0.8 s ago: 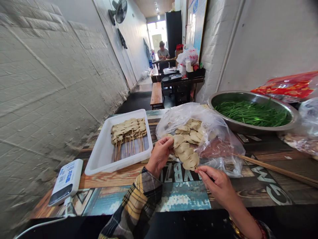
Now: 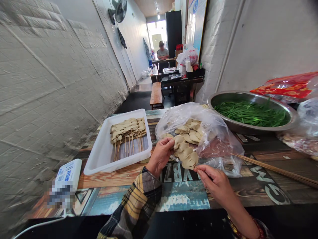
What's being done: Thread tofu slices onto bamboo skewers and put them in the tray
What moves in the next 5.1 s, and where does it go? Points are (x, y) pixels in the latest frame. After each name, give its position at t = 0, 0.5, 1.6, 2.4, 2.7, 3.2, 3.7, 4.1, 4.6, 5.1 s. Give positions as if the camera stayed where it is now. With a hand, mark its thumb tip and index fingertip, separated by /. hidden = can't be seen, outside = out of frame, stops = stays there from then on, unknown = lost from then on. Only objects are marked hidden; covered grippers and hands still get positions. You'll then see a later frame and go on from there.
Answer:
left hand: (176, 140)/(174, 144) (177, 141)/(175, 144) (177, 141)/(177, 143) (178, 142)/(178, 143) (182, 144)/(181, 146) (182, 142)/(180, 143) (186, 146)/(187, 144) (183, 142)/(185, 139) (186, 144)/(186, 142) (190, 148)/(189, 142)
right hand: (198, 171)/(194, 173) (197, 170)/(193, 173) (197, 167)/(193, 172) (198, 167)/(193, 167) (199, 166)/(194, 165) (198, 165)/(192, 165) (197, 164)/(192, 165) (194, 166)/(190, 168) stops

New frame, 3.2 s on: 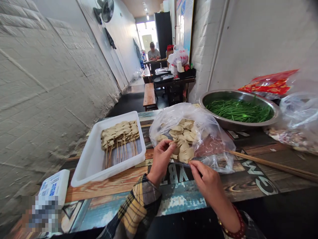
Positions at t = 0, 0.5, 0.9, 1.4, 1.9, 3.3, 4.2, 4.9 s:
bamboo skewer with tofu slices: (184, 152) (184, 152) (182, 150) (182, 150) (184, 150) (180, 151) (177, 153) (178, 153)
left hand: (176, 144)/(174, 144) (180, 147)/(181, 145) (177, 144)/(178, 141) (180, 146)/(180, 143) (184, 149)/(183, 143) (170, 141)/(174, 140) (169, 142)/(169, 144) (167, 140)/(167, 138)
right hand: (193, 165)/(188, 166) (192, 165)/(187, 166) (189, 167)/(186, 169) (190, 167)/(186, 171) (191, 165)/(188, 170) (192, 167)/(189, 173) (190, 169)/(187, 174) (190, 169)/(186, 172)

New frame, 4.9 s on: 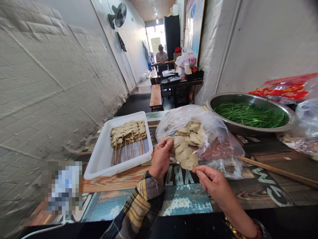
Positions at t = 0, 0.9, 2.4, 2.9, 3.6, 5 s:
bamboo skewer with tofu slices: (184, 154) (185, 152) (183, 152) (185, 149) (185, 151) (174, 150)
left hand: (174, 141)/(174, 139) (175, 140)/(176, 140) (174, 140)/(174, 141) (177, 143)/(173, 138) (181, 145)/(177, 143) (175, 148)/(178, 141)
right hand: (196, 170)/(192, 173) (197, 169)/(193, 173) (196, 171)/(192, 175) (198, 169)/(194, 172) (197, 170)/(193, 172) (189, 163)/(187, 163)

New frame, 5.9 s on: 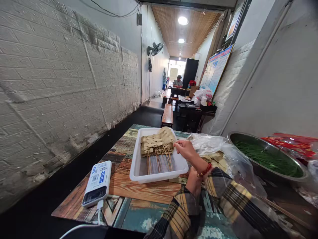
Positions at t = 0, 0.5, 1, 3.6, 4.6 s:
clear plastic bag of tofu slices: (221, 159) (221, 159) (221, 159) (223, 167) (216, 160)
right hand: (177, 145)/(174, 148) (172, 151)/(170, 152) (194, 154)/(192, 153) (254, 170)/(254, 153) (244, 125)/(242, 127)

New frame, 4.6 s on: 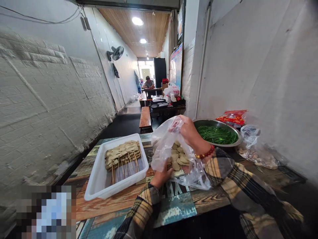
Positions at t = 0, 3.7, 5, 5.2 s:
left hand: (173, 167)/(169, 156) (161, 146)/(158, 147) (168, 169)/(160, 149) (166, 163)/(159, 148)
right hand: (174, 122)/(173, 124) (187, 147)/(184, 133) (189, 167)/(190, 149) (188, 160)/(189, 147)

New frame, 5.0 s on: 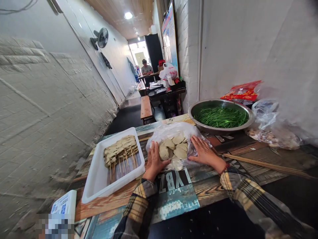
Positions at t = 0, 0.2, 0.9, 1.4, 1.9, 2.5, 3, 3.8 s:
bundle of bamboo skewers: (261, 165) (261, 165) (265, 167) (261, 178) (252, 178) (221, 161) (216, 163) (245, 168)
left hand: (168, 161)/(157, 143) (165, 156)/(156, 142) (163, 155)/(155, 143) (164, 158)/(156, 145) (169, 157)/(164, 148) (185, 157)/(185, 157) (174, 154)/(175, 159) (166, 153)/(168, 156)
right hand: (191, 157)/(191, 138) (188, 150)/(188, 136) (232, 158)/(229, 151) (237, 160)/(241, 165) (225, 156)/(227, 158) (193, 157)/(198, 159) (196, 157)/(201, 158) (201, 137)/(195, 134)

